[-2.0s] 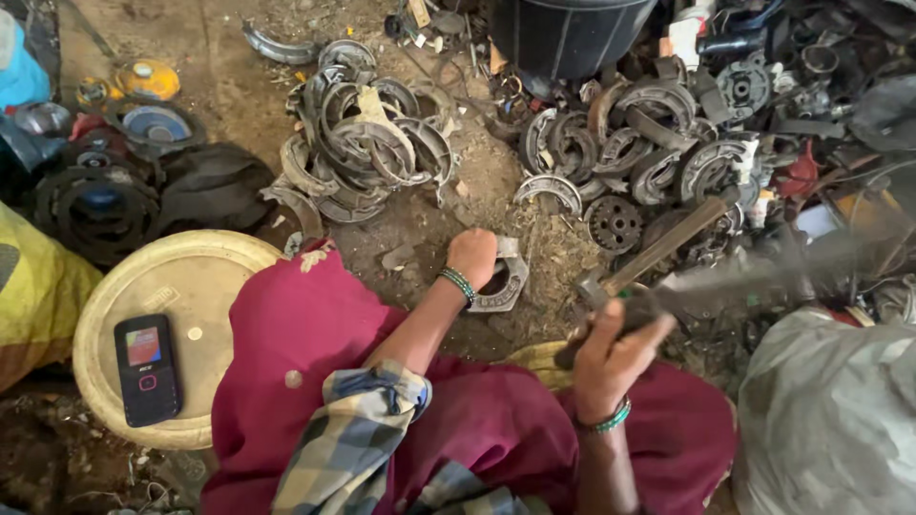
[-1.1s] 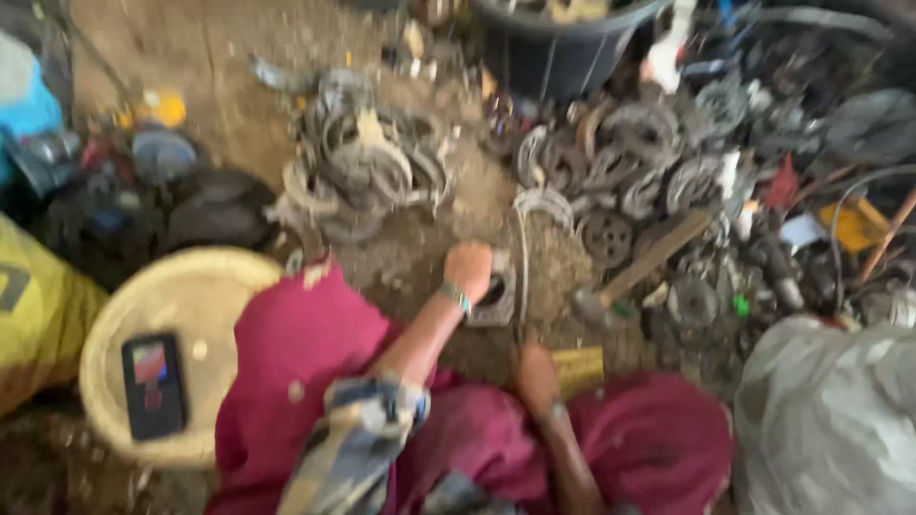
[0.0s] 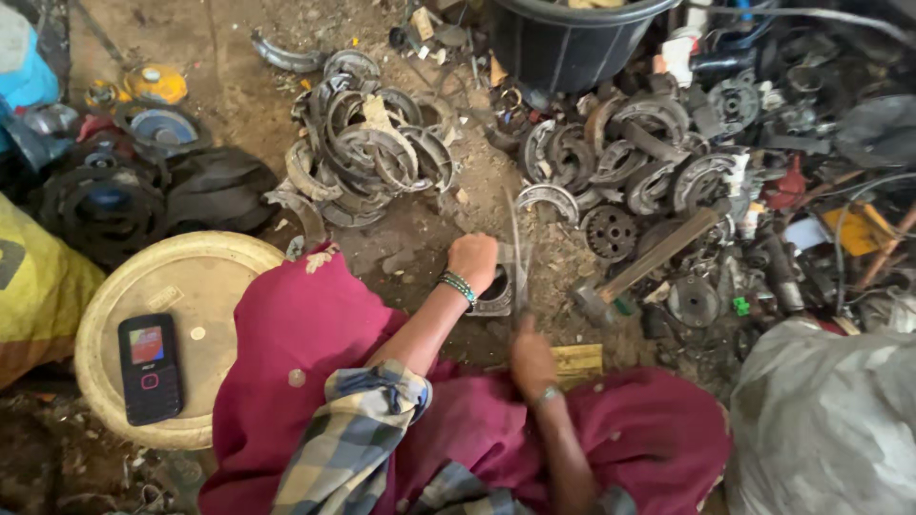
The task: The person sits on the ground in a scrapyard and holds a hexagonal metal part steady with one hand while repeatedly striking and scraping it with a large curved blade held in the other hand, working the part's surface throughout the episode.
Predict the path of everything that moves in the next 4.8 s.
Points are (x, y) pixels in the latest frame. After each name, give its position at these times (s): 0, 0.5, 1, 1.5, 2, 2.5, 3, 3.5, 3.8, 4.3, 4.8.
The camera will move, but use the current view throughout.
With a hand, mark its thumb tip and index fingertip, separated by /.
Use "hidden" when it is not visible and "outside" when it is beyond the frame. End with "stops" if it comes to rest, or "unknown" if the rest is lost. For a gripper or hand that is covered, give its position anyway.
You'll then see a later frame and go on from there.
large curved blade: (518, 266) (673, 298) (771, 326) (737, 244) (607, 234) (575, 261) (523, 267) (622, 249) (599, 235) (553, 256) (522, 263)
right hand: (531, 328)/(537, 314) (566, 307)/(585, 300) (607, 312)/(622, 305) (600, 311)/(616, 312) (559, 319)/(579, 309) (546, 320)/(560, 312) (515, 326)/(533, 310) (541, 318)/(549, 322) (552, 313)/(573, 305) (527, 326)/(551, 308) (514, 324)/(533, 312)

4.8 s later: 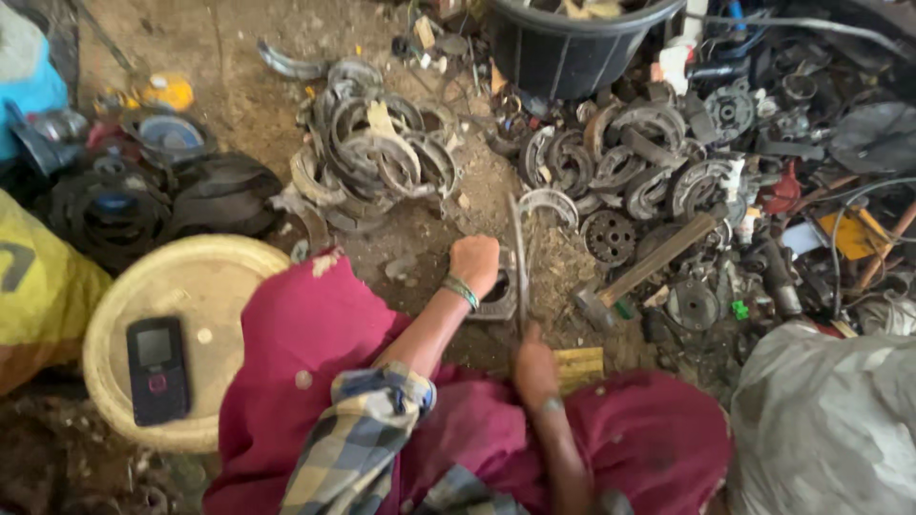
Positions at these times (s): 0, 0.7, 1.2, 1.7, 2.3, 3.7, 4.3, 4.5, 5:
large curved blade: (521, 269) (564, 269) (521, 269) (614, 255) (635, 261) (557, 266) (553, 263) (726, 290) (638, 238)
right hand: (513, 330)/(532, 318) (538, 337)/(557, 325) (512, 333)/(530, 322) (550, 326)/(575, 306) (555, 317)/(564, 312) (530, 326)/(552, 314) (532, 321)/(549, 317) (589, 309)/(605, 310) (568, 309)/(589, 306)

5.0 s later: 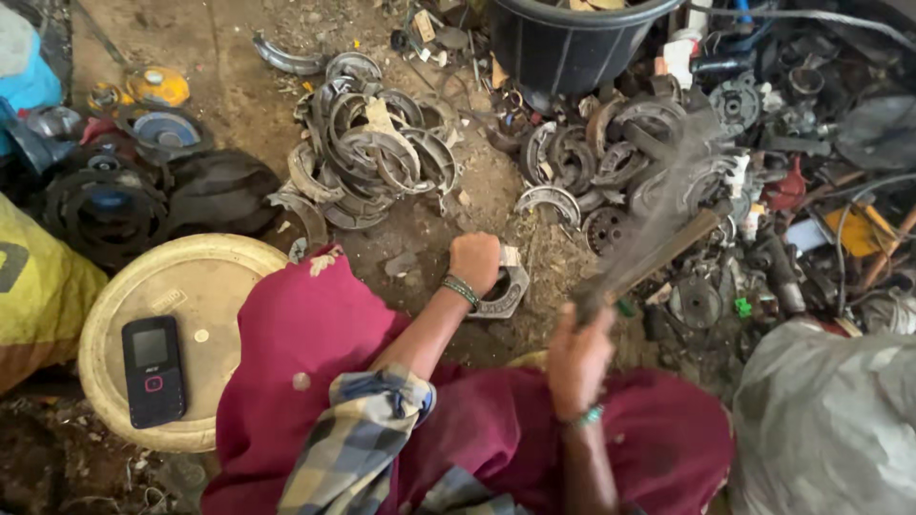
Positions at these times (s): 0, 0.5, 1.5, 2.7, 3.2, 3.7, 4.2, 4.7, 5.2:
large curved blade: (641, 240) (566, 261) (523, 265) (545, 297) (518, 305) (522, 311) (528, 314) (529, 313) (531, 303)
curved brake shoe with pale lining: (504, 255) (505, 253) (502, 253) (486, 261) (462, 257) (454, 234) (455, 230) (444, 235) (456, 238)
left hand: (491, 253)/(489, 256) (488, 250)/(487, 253) (488, 245)/(487, 250) (492, 278)/(488, 244) (477, 272)/(466, 255) (468, 241)/(448, 234) (468, 237)/(448, 225) (449, 229)/(435, 214) (461, 234)/(447, 228)
right hand: (569, 311)/(590, 308) (543, 319)/(559, 313) (520, 328)/(546, 307) (513, 340)/(521, 345) (482, 349)/(496, 344) (489, 353)/(502, 353) (497, 358)/(515, 357) (496, 358)/(516, 359) (503, 344)/(513, 340)

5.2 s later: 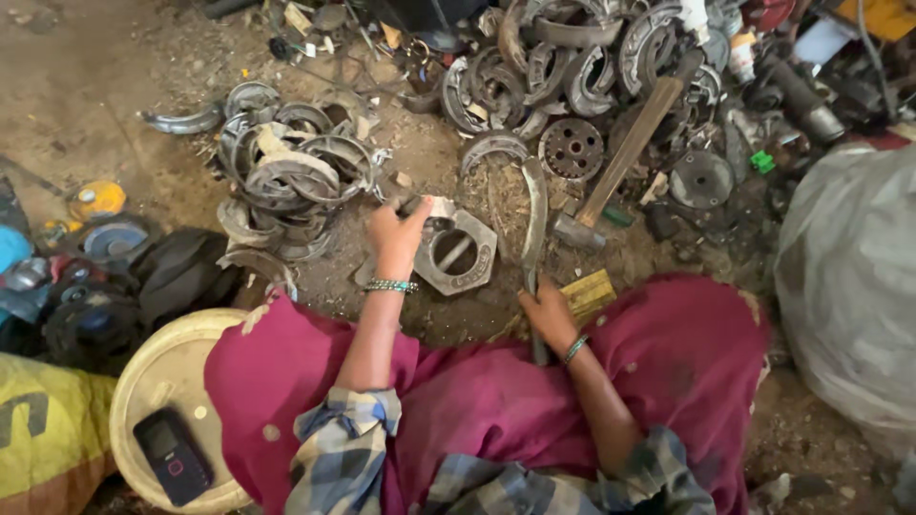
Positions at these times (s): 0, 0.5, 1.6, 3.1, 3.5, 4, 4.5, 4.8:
large curved blade: (534, 236) (508, 202) (644, 183) (531, 163) (498, 200) (618, 152) (748, 215) (506, 193)
curved brake shoe with pale lining: (426, 206) (446, 196) (453, 187) stops
left hand: (428, 201)/(415, 200) (448, 190)/(436, 190) (457, 186)/(440, 192) (462, 186)/(447, 186) (468, 183)/(453, 185) (465, 184)/(451, 187) (461, 185)/(449, 189) (461, 178)/(440, 183)
right hand: (519, 287)/(530, 279) (509, 288)/(526, 261) (538, 258)/(555, 243) (525, 264)/(546, 245) (518, 270)/(528, 240) (536, 252)/(556, 229) (563, 254)/(582, 239) (509, 261)/(526, 243)

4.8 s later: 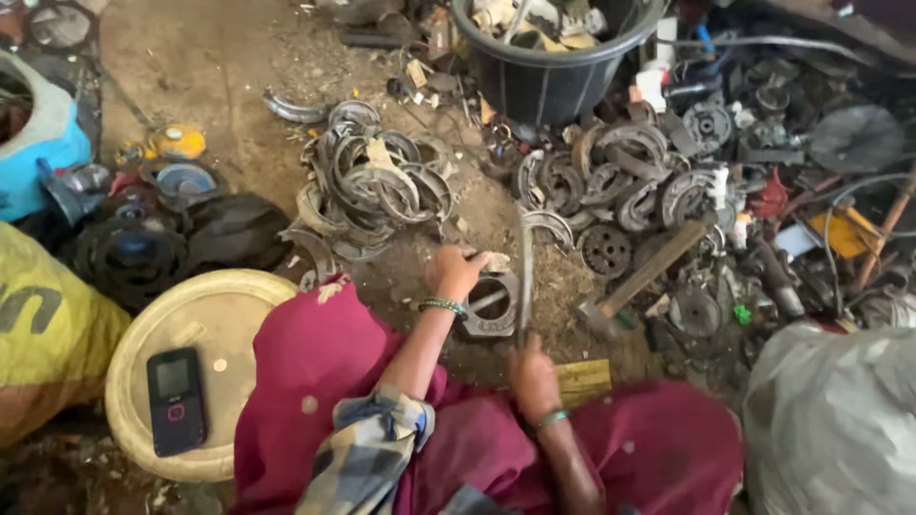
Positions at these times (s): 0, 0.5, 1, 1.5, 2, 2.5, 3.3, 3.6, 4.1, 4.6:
large curved blade: (525, 279) (513, 282) (622, 274) (740, 341) (722, 288) (589, 252) (587, 291) (618, 338) (608, 350) (643, 371)
curved brake shoe with pale lining: (484, 259) (482, 257) (485, 258) (486, 258) (486, 259) (482, 255) (480, 254) (471, 232) (462, 239) (449, 255)
left hand: (492, 253)/(470, 251) (493, 254)/(475, 253) (491, 257)/(477, 256) (491, 258)/(474, 255) (490, 258)/(476, 257) (485, 254)/(465, 259) (488, 243)/(470, 238) (473, 229)/(465, 231) (460, 238)/(459, 240) (440, 254)/(439, 254)
right hand: (510, 339)/(528, 327) (506, 342)/(524, 328) (537, 338)/(551, 327) (582, 333)/(596, 325) (594, 332)/(612, 322) (550, 329)/(566, 322) (554, 351)/(562, 351) (569, 384)/(574, 383) (562, 393)/(566, 396) (585, 406)/(589, 401)

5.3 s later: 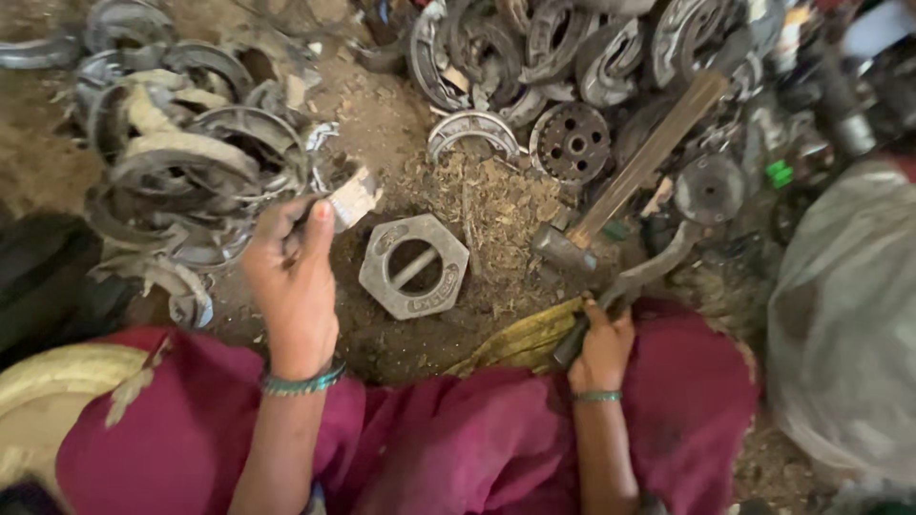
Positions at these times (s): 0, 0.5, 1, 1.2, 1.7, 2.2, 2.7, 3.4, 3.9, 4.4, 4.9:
large curved blade: (644, 275) (658, 248) stops
curved brake shoe with pale lining: (334, 205) (336, 155) (360, 134) (365, 132) (369, 134) (366, 140) (370, 141) (98, 151) (120, 151) (140, 149) (154, 151)
left hand: (322, 210)/(324, 208) (328, 158)/(334, 160) (356, 135)/(352, 135) (359, 132)/(354, 132) (370, 134)/(365, 130) (364, 138)/(357, 132) (366, 138)/(364, 132) (65, 165)/(90, 150) (93, 167)/(115, 148) (108, 159)/(127, 148) (125, 158)/(146, 157)
right hand: (588, 302)/(611, 275) (550, 259)/(560, 235) (540, 246)/(528, 219) (545, 260)/(532, 233) (546, 256)/(538, 234) (519, 268)/(514, 245) (508, 271)/(496, 248) (370, 262)/(351, 225) (408, 312)/(384, 288) (521, 294)/(499, 281) (521, 288)/(505, 266)

